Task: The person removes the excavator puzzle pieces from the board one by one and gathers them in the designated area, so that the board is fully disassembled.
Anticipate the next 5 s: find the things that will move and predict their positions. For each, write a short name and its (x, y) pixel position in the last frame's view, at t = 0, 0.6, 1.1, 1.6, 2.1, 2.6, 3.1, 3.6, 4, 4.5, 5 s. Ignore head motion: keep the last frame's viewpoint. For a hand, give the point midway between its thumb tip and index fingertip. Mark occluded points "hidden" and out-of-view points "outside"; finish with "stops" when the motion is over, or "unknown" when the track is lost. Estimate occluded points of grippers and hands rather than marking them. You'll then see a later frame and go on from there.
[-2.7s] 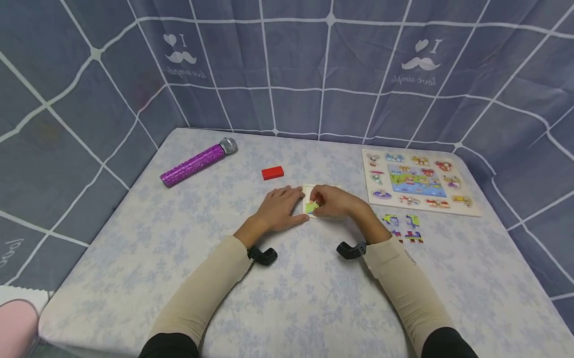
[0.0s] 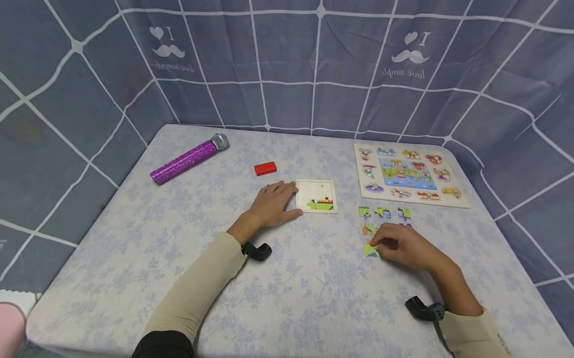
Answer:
green edge puzzle piece with tabs: (316, 205) (316, 205) (314, 205) (315, 204) (315, 204) (321, 197) (382, 232) (392, 250) stops
right hand: (372, 249) (336, 214) (313, 208) (313, 207) (315, 202) (323, 194) (389, 233) (397, 251) (397, 252) (358, 216) (324, 208)

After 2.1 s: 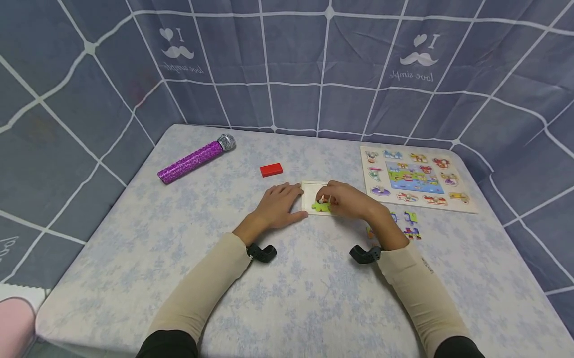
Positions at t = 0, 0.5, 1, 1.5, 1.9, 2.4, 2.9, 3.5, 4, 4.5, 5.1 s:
green edge puzzle piece with tabs: (320, 206) (327, 199) (388, 236) (398, 254) stops
green and red corner puzzle piece: (333, 207) (333, 207) (333, 207) (333, 207) (333, 207) (333, 207) (331, 206) (331, 207) (332, 206) (332, 203) (389, 208)
right hand: (321, 204) (328, 196) (395, 237) (403, 255) (403, 256) (363, 219) (330, 211) (329, 212) (327, 210) (328, 204) (379, 204)

